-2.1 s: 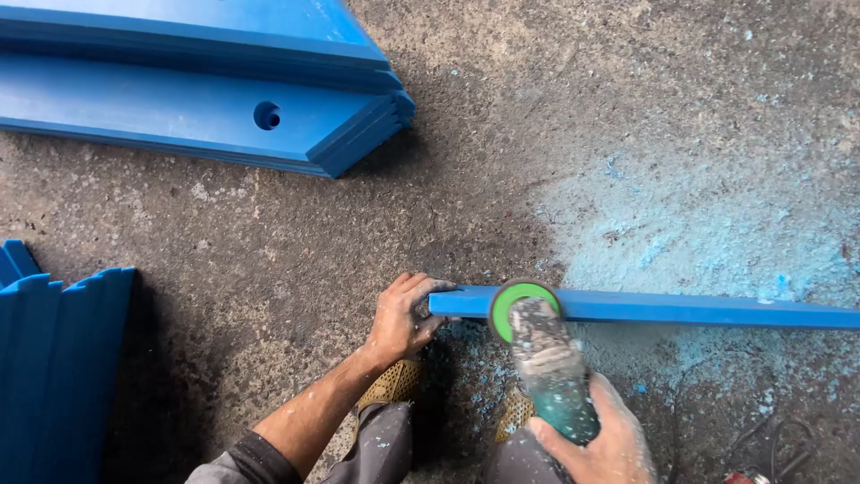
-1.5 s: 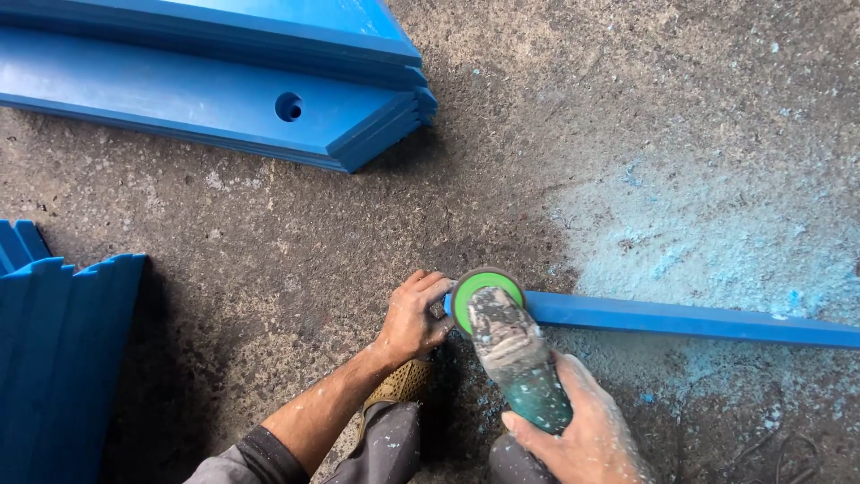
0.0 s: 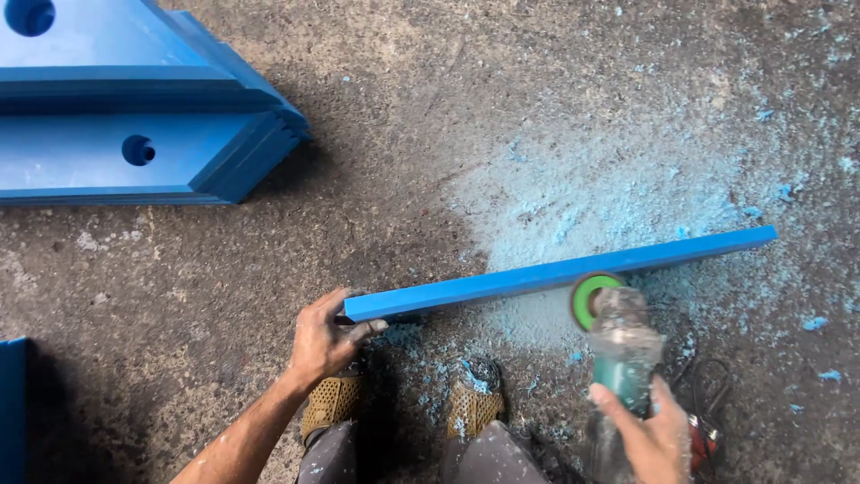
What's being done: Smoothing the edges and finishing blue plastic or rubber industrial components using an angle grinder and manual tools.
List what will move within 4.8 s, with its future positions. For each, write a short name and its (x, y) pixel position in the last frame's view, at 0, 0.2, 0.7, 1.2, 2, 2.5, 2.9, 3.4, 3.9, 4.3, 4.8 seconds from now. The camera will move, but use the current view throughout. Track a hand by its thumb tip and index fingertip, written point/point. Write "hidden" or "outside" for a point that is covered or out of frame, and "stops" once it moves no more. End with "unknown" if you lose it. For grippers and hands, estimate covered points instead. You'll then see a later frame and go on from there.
blue plastic plank with two holes: (562, 273) (562, 272) (542, 261) (536, 249) (534, 254) stops
angle grinder with green disc: (623, 366) (674, 389) (563, 390) (509, 368) (558, 348) (575, 348) (608, 324) (600, 319) (517, 342) (525, 345) (508, 358)
left hand: (385, 327)/(370, 299) (385, 331)/(370, 300) (369, 305)/(378, 316) (358, 303)/(364, 326) (364, 301)/(366, 326) (363, 302)/(361, 327) (333, 331)/(326, 326) (373, 335)/(369, 301) (369, 335)/(368, 303) (365, 337)/(365, 302) (366, 342)/(366, 306)
right hand: (599, 394)/(614, 376) (651, 411)/(667, 388) (547, 419)/(560, 384) (492, 405)/(510, 368) (538, 367)/(553, 351) (548, 365)/(560, 342) (583, 343)/(602, 320) (571, 339)/(590, 320) (498, 377)/(516, 338) (506, 379)/(525, 348) (490, 389)/(515, 351)

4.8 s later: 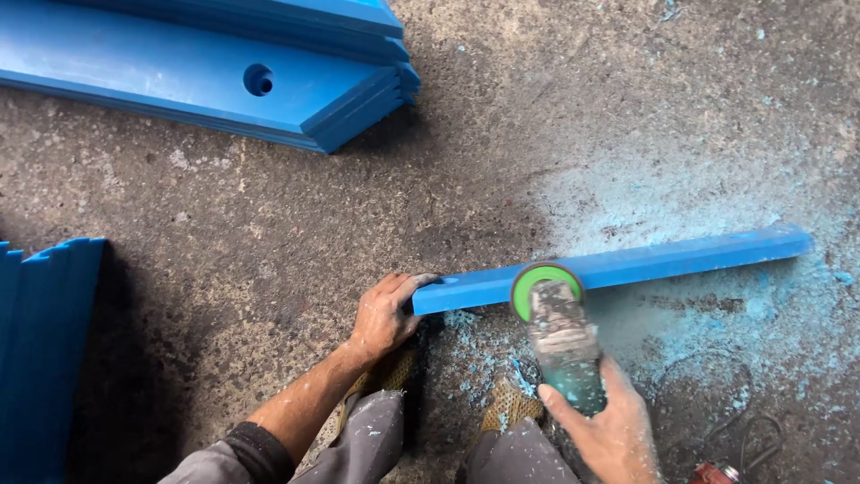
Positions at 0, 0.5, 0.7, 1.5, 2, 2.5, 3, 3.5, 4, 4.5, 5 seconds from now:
blue plastic plank with two holes: (613, 269) (619, 271) (622, 265) (596, 258) (588, 260) (587, 256) (590, 263) (576, 267) (442, 272) stops
angle grinder with green disc: (568, 363) (537, 370) (483, 365) (651, 356) (628, 364) (686, 357) (696, 352) (663, 394) (676, 399) (687, 361) (686, 354)
left hand: (424, 311)/(434, 276) (425, 310)/(432, 276) (421, 310)/(428, 278) (418, 300)/(428, 264) (411, 298)/(415, 263) (410, 296)/(413, 261) (417, 302)/(421, 266) (469, 291)/(468, 272) (320, 291)/(324, 257) (381, 282)/(393, 253) (381, 284)/(396, 252)
right hand: (545, 388)/(575, 358) (512, 394)/(544, 352) (475, 399)/(504, 341) (631, 371)/(637, 361) (616, 387)/(623, 366) (664, 371)/(674, 348) (674, 365)/(679, 352) (640, 411)/(654, 387) (650, 411)/(664, 392) (662, 371)/(676, 355) (658, 363)/(675, 348)

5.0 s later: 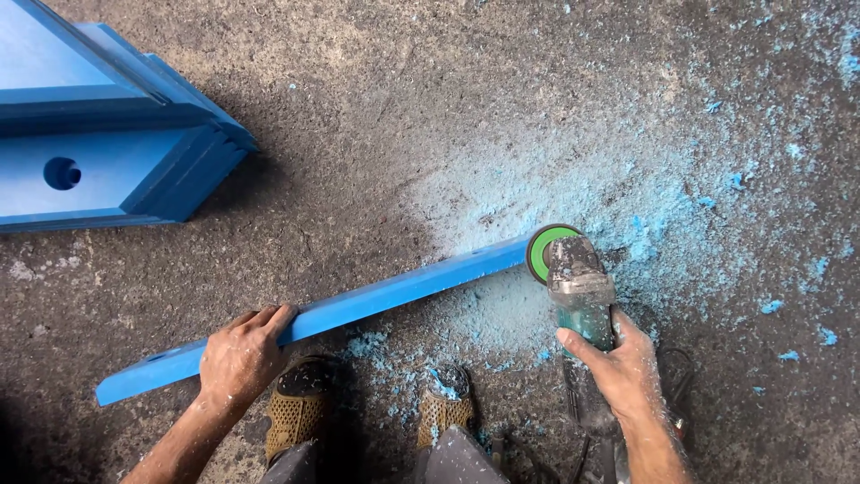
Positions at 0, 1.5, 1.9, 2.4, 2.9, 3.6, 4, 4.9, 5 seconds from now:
blue plastic plank with two holes: (332, 312) (334, 313) (337, 312) (329, 316) (328, 313) (311, 326) stops
angle grinder with green disc: (585, 317) (536, 334) (420, 367) (454, 358) (616, 327) (609, 369) (613, 364) (604, 373) (618, 361)
left hand: (284, 343)/(290, 306) (286, 350)/(288, 315) (291, 347)/(286, 322) (289, 352)/(281, 325) (298, 339)/(297, 303) (323, 350)/(325, 301) (304, 360)/(321, 304) stops
right hand: (562, 334)/(576, 314) (507, 360)/(527, 337) (406, 396)/(432, 345) (438, 382)/(460, 344) (601, 340)/(608, 321) (595, 362)/(594, 345) (599, 357)/(599, 336) (587, 374)/(590, 341) (595, 360)/(600, 330)

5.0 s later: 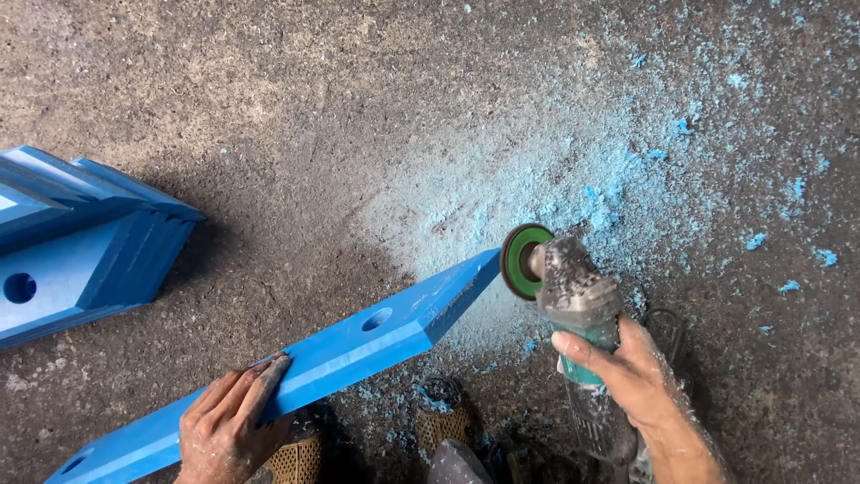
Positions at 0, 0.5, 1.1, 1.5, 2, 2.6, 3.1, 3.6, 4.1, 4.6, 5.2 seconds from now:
blue plastic plank with two holes: (275, 383) (265, 393) (265, 397) (269, 397) (270, 399) (271, 402) (253, 381) (261, 380) (277, 378) stops
angle grinder with green disc: (586, 342) (581, 357) (555, 384) (607, 381) (592, 378) (582, 379) (603, 335) (556, 334) (526, 312) (487, 312) (498, 317)
left hand: (284, 413)/(281, 357) (291, 428)/(286, 363) (296, 425)/(296, 360) (307, 422)/(305, 366) (305, 417)/(305, 376) (305, 418)/(307, 380) (308, 381)/(318, 341) (329, 380)/(328, 332) (493, 458)/(469, 424) (453, 434)/(444, 422) (454, 436)/(435, 405)
right hand: (560, 346)/(567, 312) (558, 362)/(563, 329) (536, 400)/(547, 357) (589, 403)/(594, 369) (574, 390)/(572, 356) (574, 395)/(579, 357) (617, 374)/(582, 327) (551, 389)/(564, 327) (524, 372)/(525, 307) (492, 366)/(485, 318) (484, 384)/(513, 298)

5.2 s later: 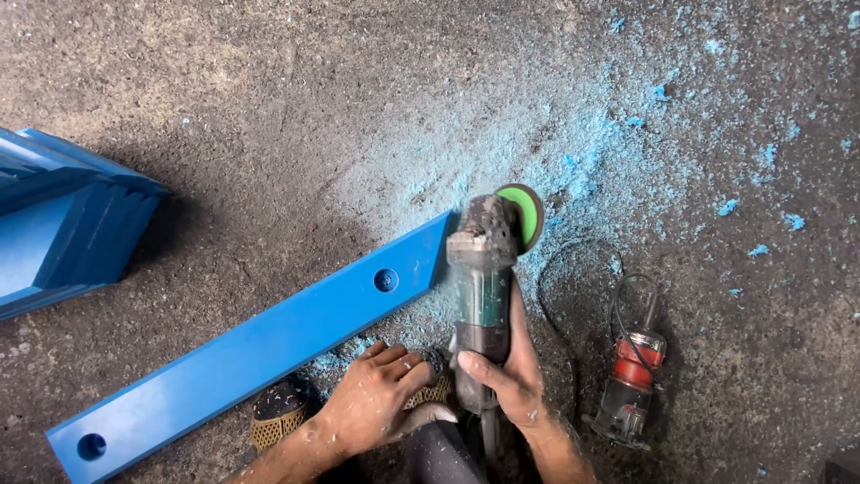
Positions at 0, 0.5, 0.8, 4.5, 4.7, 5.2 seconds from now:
blue plastic plank with two holes: (255, 355) (255, 355) (255, 356) outside stops
angle grinder with green disc: (484, 293) (530, 339) (555, 332) hidden hidden hidden
left hand: (438, 413)/(419, 382) (335, 401)/(320, 385) (301, 386)/(285, 373) outside outside outside
right hand: (468, 361)/(501, 274) (513, 374)/(539, 332) (527, 361)/(557, 327) unknown

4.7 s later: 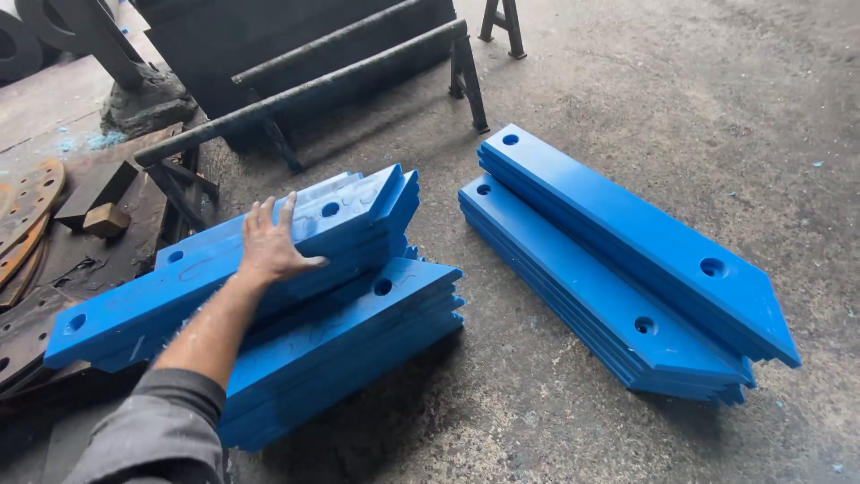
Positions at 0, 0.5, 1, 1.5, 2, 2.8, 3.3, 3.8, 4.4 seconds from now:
blue plastic plank with pen marks: (222, 263) (243, 296) (556, 444) outside outside outside outside stops
left hand: (323, 265)/(291, 191) (320, 316)/(327, 242) outside/(663, 462) outside outside outside outside outside outside

